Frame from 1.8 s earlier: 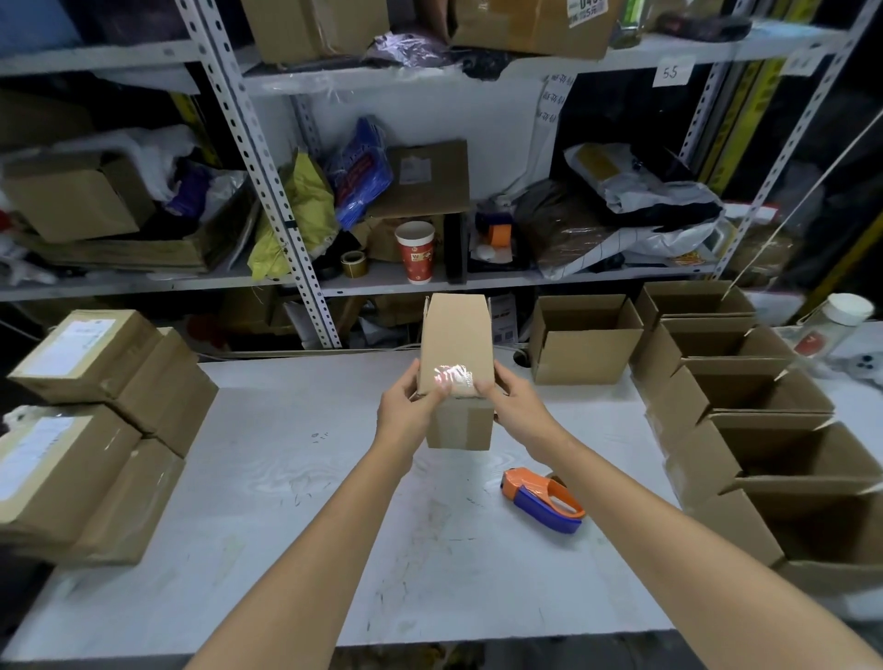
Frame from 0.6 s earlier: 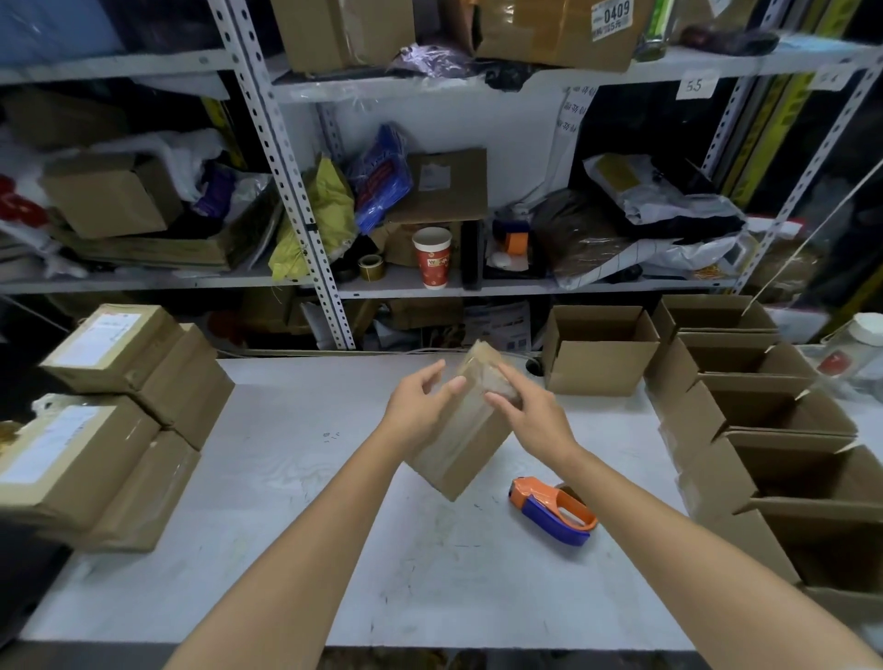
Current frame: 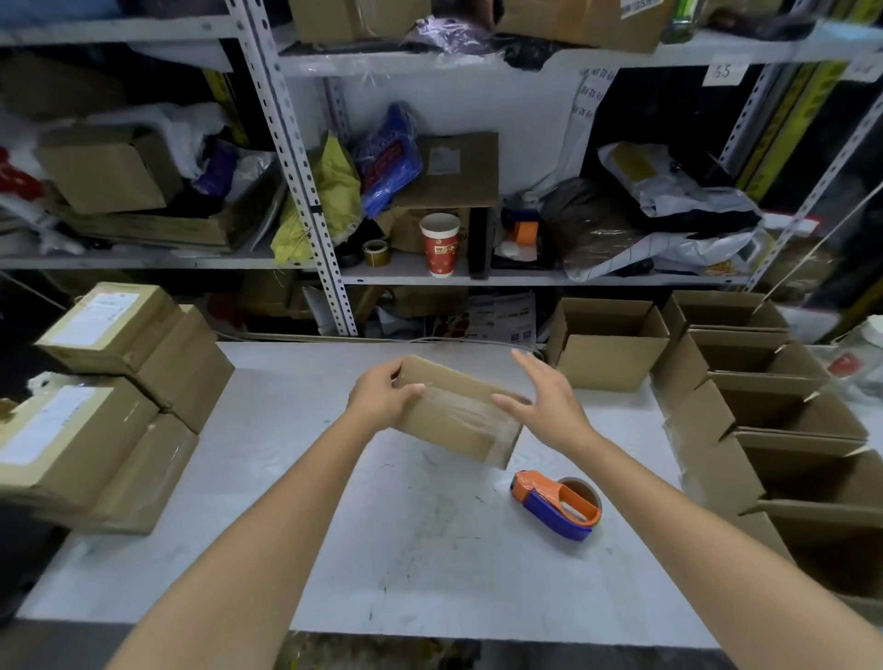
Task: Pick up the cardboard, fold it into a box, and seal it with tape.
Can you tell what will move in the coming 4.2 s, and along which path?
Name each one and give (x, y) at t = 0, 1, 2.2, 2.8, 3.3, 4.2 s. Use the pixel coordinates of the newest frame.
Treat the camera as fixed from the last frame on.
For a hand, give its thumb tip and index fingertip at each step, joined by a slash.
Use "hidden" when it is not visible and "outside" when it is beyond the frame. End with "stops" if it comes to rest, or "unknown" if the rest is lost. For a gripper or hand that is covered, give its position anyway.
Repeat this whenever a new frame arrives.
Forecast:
small brown cardboard box: (459, 410) (458, 476) (460, 482) (460, 482) (460, 482) (448, 476)
orange and blue tape dispenser: (557, 503) (557, 503) (504, 409) (541, 415) (546, 397) (522, 403)
left hand: (425, 381)/(415, 360) (441, 463)/(421, 427) (484, 394)/(479, 385) (400, 411)/(396, 396) (406, 397)/(406, 392) (415, 414)/(415, 412)
right hand: (491, 395)/(515, 349) (469, 458)/(470, 429) (507, 409)/(492, 373) (530, 427)/(521, 388) (535, 410)/(527, 374) (509, 420)/(503, 390)

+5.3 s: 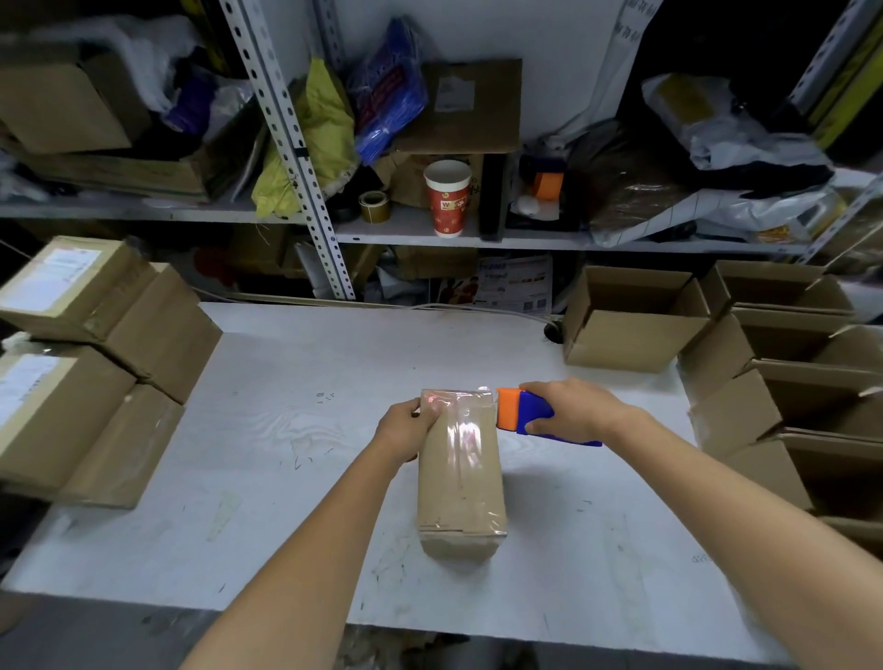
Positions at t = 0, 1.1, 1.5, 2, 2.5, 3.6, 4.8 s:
small brown cardboard box: (461, 472) (441, 439) (446, 398) (444, 378) (441, 366) (449, 387) (464, 345)
orange and blue tape dispenser: (541, 414) (560, 495) stops
left hand: (440, 402)/(439, 402) (423, 391)/(418, 363) (424, 345)/(415, 340) (427, 357)/(418, 336) (426, 345)/(414, 325) (425, 355)/(424, 345) (397, 376)/(376, 339)
right hand: (526, 423)/(521, 386) (492, 383)/(513, 359) (450, 366)/(479, 322) (466, 360)/(473, 325) (474, 354)/(464, 333) (459, 410)/(484, 331) (508, 337)/(529, 314)

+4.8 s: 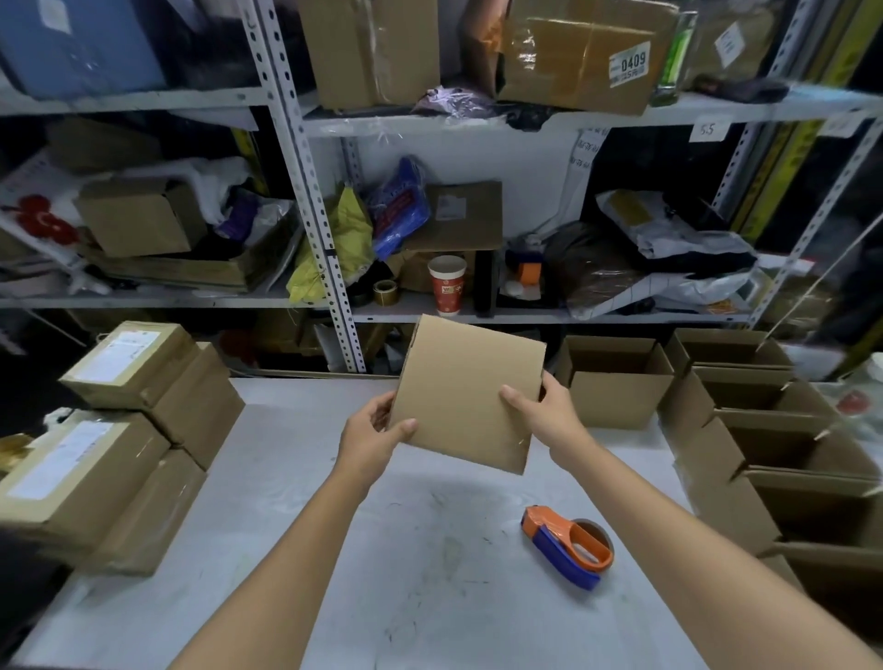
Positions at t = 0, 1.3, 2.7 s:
small brown cardboard box: (468, 394) (607, 424) (641, 413)
left hand: (414, 422)/(396, 393) (576, 411)/(553, 380) (612, 396)/(587, 382)
right hand: (503, 387)/(519, 370) (644, 420)/(672, 396) (675, 395)/(693, 381)

